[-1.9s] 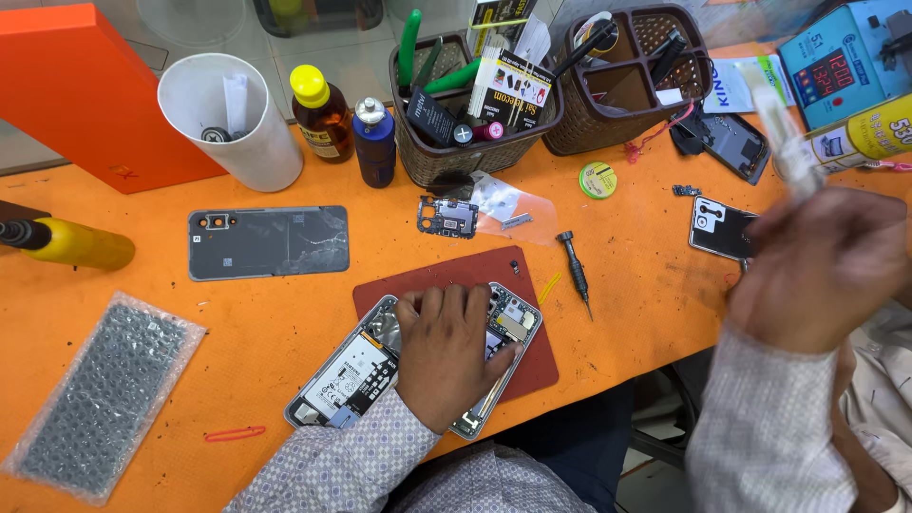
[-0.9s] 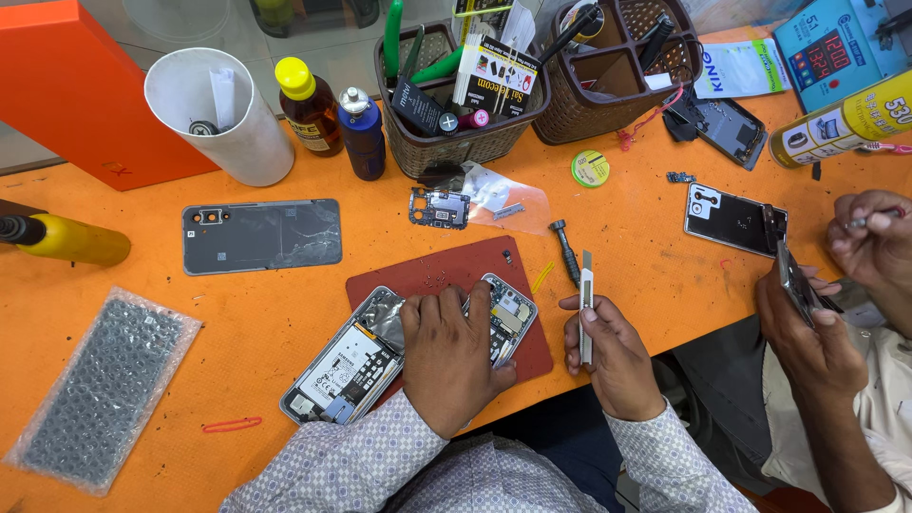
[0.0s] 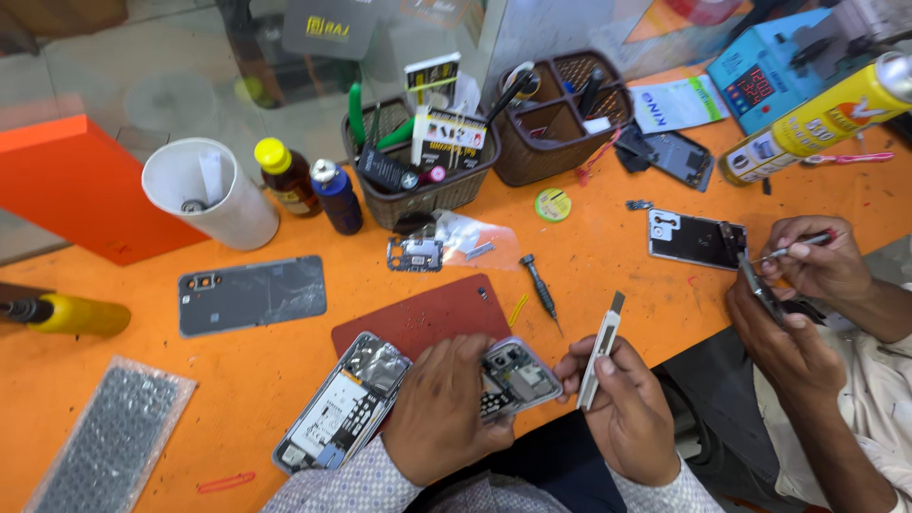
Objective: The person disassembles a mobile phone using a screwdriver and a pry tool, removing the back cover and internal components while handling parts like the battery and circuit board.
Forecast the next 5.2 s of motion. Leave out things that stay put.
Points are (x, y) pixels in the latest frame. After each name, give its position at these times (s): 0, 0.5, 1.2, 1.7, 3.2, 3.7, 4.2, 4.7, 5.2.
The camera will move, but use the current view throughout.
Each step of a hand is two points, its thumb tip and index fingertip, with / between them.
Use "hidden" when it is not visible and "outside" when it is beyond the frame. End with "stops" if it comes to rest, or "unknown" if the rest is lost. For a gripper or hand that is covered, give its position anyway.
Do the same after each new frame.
white utility knife: (600, 353) (589, 365) (546, 369) (533, 365) (527, 345) (529, 343) (532, 341) (534, 339) hidden
phone motherboard with cameras: (519, 372) (512, 375) (497, 350) (497, 350) (497, 350) (493, 350) (503, 355) (499, 354) (495, 352)
left hand: (502, 421)/(484, 340) (503, 420)/(475, 343) (489, 414)/(459, 333) stops
right hand: (608, 361)/(579, 347) (595, 373)/(567, 355) (538, 373)/(530, 344) (529, 368)/(520, 338) (516, 341)/(510, 331) (508, 346)/(506, 334) (514, 334)/(512, 332) (512, 338)/(511, 324) (511, 349)/(512, 337)

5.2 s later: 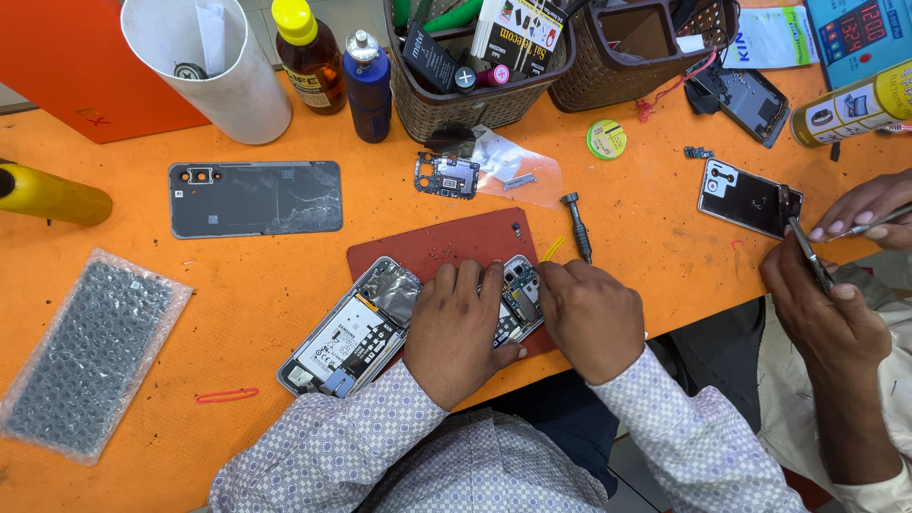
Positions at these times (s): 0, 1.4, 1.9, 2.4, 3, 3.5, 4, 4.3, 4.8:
white utility knife: hidden (626, 232) (535, 184) (578, 227) (547, 237) (532, 233) hidden hidden hidden
open phone chassis with white battery: (507, 312) (509, 313) (484, 337) stops
open phone chassis with foil sheet: (352, 332) (352, 332) (352, 332) (352, 332) (352, 332) (352, 332) (352, 332) (352, 332) (378, 313)
phone motherboard with cameras: (523, 288) (568, 217) (481, 187) (381, 193) (309, 197) (319, 199) stops
tiny camera module: hidden hidden hidden hidden (511, 228) (464, 220) (417, 213) (388, 208) (388, 208)
left hand: (517, 360)/(493, 267) (527, 362)/(498, 265) (465, 255)/(430, 216) (365, 194)/(351, 167) (291, 194)/(258, 174) (268, 161)/(244, 146) (271, 164)/(254, 153) (315, 169)/(299, 156) (441, 302)/(423, 288)
right hand: (542, 286)/(545, 274) (586, 213)/(588, 209) (492, 176)/(491, 185) (537, 234)/(531, 229) (523, 241)/(523, 224) (517, 243)/(520, 230) (379, 221)/(378, 208) (528, 186)/(531, 179) (628, 242)/(621, 223)

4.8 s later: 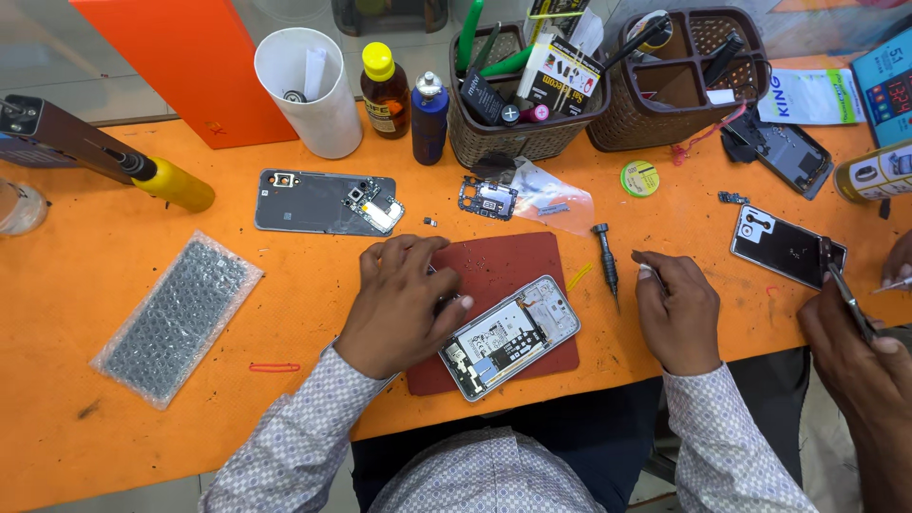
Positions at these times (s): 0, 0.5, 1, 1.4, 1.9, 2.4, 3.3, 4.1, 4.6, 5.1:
white utility knife: hidden (636, 224) (639, 234) (649, 260) stops
open phone chassis with white battery: (509, 338) (509, 338) (509, 338) (509, 338) (499, 340) (527, 325) (455, 370) stops
open phone chassis with foil sheet: (405, 310) (436, 296) (406, 320) (402, 325) (405, 321) (415, 325) (401, 343) (401, 352) (380, 355) (370, 355)
black precision screwdriver: (607, 262) (607, 262) (628, 258) (570, 323) (546, 346) (526, 365) (500, 325) (479, 323) (461, 329) (459, 334)
left hand: (464, 306)/(449, 292) (451, 308)/(428, 291) (425, 349)/(395, 342) (422, 356)/(397, 326) (423, 361)/(405, 317) (434, 367)/(418, 326) (448, 373)/(431, 331) (451, 374)/(435, 334) (447, 363)/(426, 323) (473, 342)/(472, 319)
right hand: (646, 271)/(640, 254) (618, 250)/(632, 230) (618, 264)/(629, 266) (563, 327)/(598, 299) (509, 385)/(517, 339) (507, 390)/(529, 356) (512, 325)/(529, 298) (516, 325)/(535, 316) (494, 338)/(487, 315) (503, 339)/(485, 309)

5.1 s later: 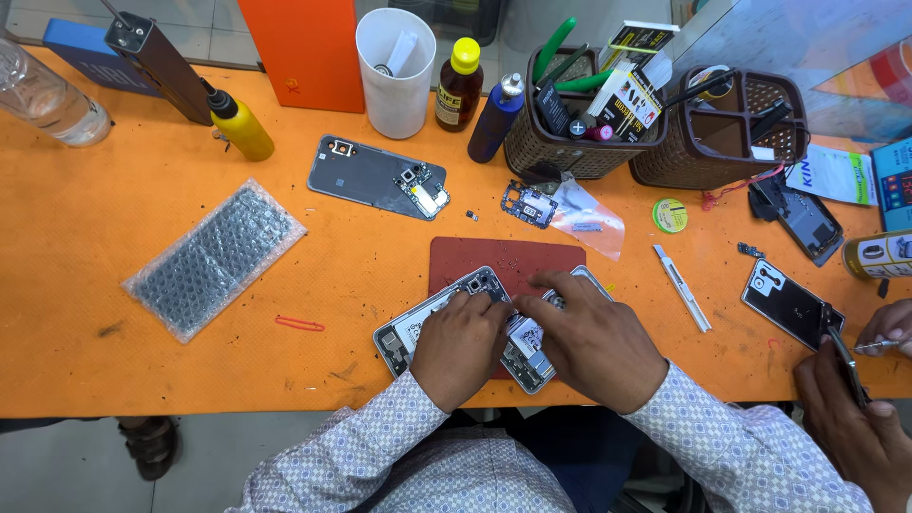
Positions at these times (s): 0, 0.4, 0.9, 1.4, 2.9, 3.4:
open phone chassis with foil sheet: (432, 316) (431, 318) (466, 311) (464, 318) (432, 308) (437, 312)
black precision screwdriver: (529, 309) (524, 314) (560, 318) (526, 327) hidden (513, 319)
left hand: (502, 334)/(503, 312) (500, 332)/(500, 313) (487, 302)/(476, 302) (457, 281)/(454, 278) (477, 345)/(473, 318) (491, 340)/(488, 323)
right hand: (539, 332)/(527, 301) (543, 332)/(539, 312) (547, 327)/(554, 310) (531, 345)/(532, 325) (507, 338)/(522, 329) (513, 347)/(512, 328)

